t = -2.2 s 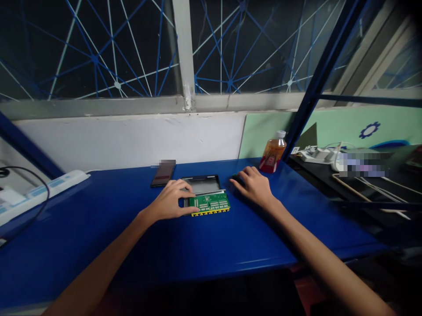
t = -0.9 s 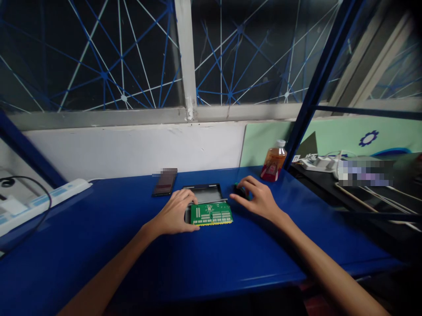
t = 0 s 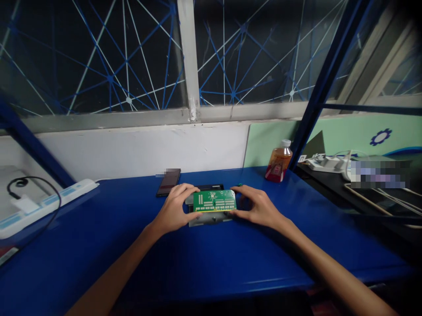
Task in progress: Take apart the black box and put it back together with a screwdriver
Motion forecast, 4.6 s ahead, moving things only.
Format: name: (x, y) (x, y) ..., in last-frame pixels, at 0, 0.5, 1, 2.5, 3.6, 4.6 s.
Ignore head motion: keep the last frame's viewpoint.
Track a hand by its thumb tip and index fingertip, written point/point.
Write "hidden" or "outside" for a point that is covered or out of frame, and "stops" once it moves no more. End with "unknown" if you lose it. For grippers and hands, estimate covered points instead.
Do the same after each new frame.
green circuit board with yellow ports: (214, 201) (217, 199) (217, 196) (216, 198) (216, 204) (213, 214)
left hand: (200, 212)/(200, 193) (203, 205)/(202, 195) (204, 202)/(205, 205) (207, 209)/(204, 199) (204, 203)/(194, 225) (205, 219)/(191, 234)
right hand: (232, 212)/(230, 190) (234, 204)/(232, 190) (238, 190)/(239, 200) (237, 193)/(244, 206) (233, 198)/(240, 210) (228, 205)/(239, 219)

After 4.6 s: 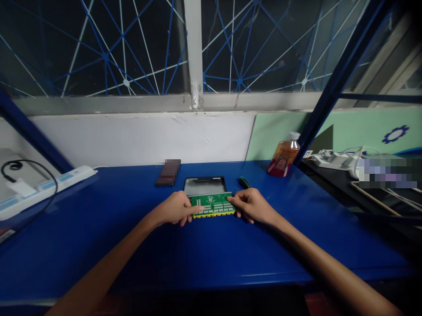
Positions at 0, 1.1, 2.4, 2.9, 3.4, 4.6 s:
green and black screwdriver: (245, 183) (245, 183) (258, 170) (257, 171) (257, 169) (236, 171)
left hand: (204, 211)/(189, 224) (203, 206)/(185, 216) (214, 215)/(220, 206) (214, 215)/(219, 206) (217, 213)/(221, 204) (211, 201)/(213, 203)
right hand: (228, 197)/(239, 212) (229, 199)/(239, 210) (256, 162)/(256, 163) (255, 166)/(255, 160) (262, 159)/(259, 161) (242, 161)/(239, 169)

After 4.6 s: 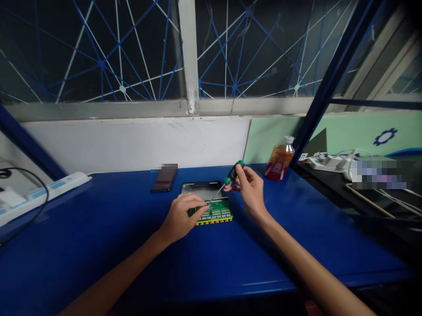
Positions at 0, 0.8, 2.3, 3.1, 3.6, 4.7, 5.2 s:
green and black screwdriver: (231, 176) (230, 177) (230, 176) (226, 181) (222, 185) (219, 187) (213, 186)
right hand: (238, 166)/(235, 173) (236, 168)/(234, 171) (235, 170)/(231, 171) (228, 178)/(226, 172) (224, 184)/(221, 173) (215, 192)/(220, 180) (204, 188)/(211, 174)

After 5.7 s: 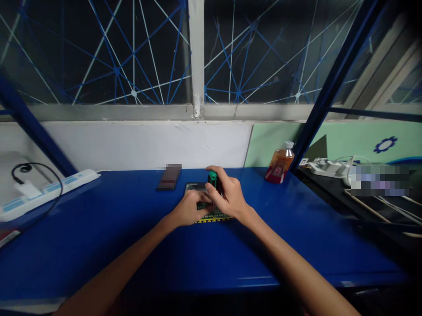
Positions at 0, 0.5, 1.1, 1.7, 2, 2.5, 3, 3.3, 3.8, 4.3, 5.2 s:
right hand: (208, 186)/(205, 172) (204, 191)/(211, 171) (215, 186)/(212, 169) stops

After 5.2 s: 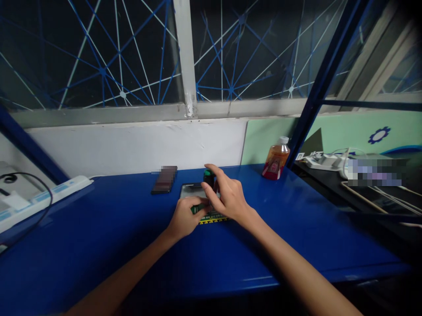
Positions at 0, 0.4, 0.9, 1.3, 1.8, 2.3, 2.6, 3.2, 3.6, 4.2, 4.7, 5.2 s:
green and black screwdriver: (208, 182) (209, 181) (208, 182) (206, 184) (240, 163) (239, 169) (240, 168) (237, 166) (231, 168) stops
left hand: (210, 207)/(214, 204) (212, 207)/(214, 205) (210, 207)/(214, 205) (207, 207)/(211, 210) (213, 207)/(216, 203) (217, 220)/(220, 210) (217, 219)/(220, 211) (215, 213)/(217, 205) (214, 208)/(215, 204) (212, 205)/(213, 210) stops
right hand: (207, 186)/(206, 166) (206, 186)/(205, 168) (205, 188)/(203, 168) (204, 190)/(202, 168) (236, 165)/(238, 148) (235, 171)/(235, 156) (236, 170)/(236, 156) (233, 164)/(237, 152) (225, 166)/(232, 154) (223, 168)/(231, 155) stops

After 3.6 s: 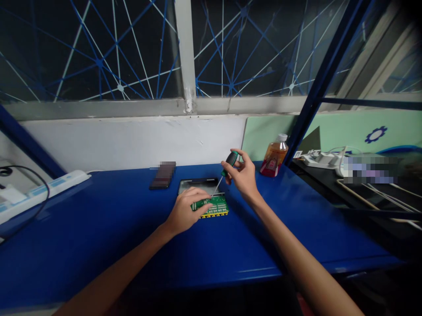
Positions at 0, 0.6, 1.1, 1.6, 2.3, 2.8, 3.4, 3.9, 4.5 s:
green and black screwdriver: (229, 164) (227, 164) (227, 164) (226, 164) (226, 164) (230, 163) (223, 167) stops
left hand: (211, 204)/(213, 199) (209, 200)/(210, 205) (209, 200)/(210, 208) (209, 201)/(210, 208) (210, 201)/(211, 202) (213, 211)/(215, 205) stops
right hand: (224, 162)/(230, 151) (222, 164)/(229, 151) (221, 164)/(229, 151) (220, 165)/(228, 151) (220, 166)/(227, 151) (226, 166)/(229, 149) (220, 171)/(221, 153) (218, 173)/(218, 154) (221, 168)/(220, 153)

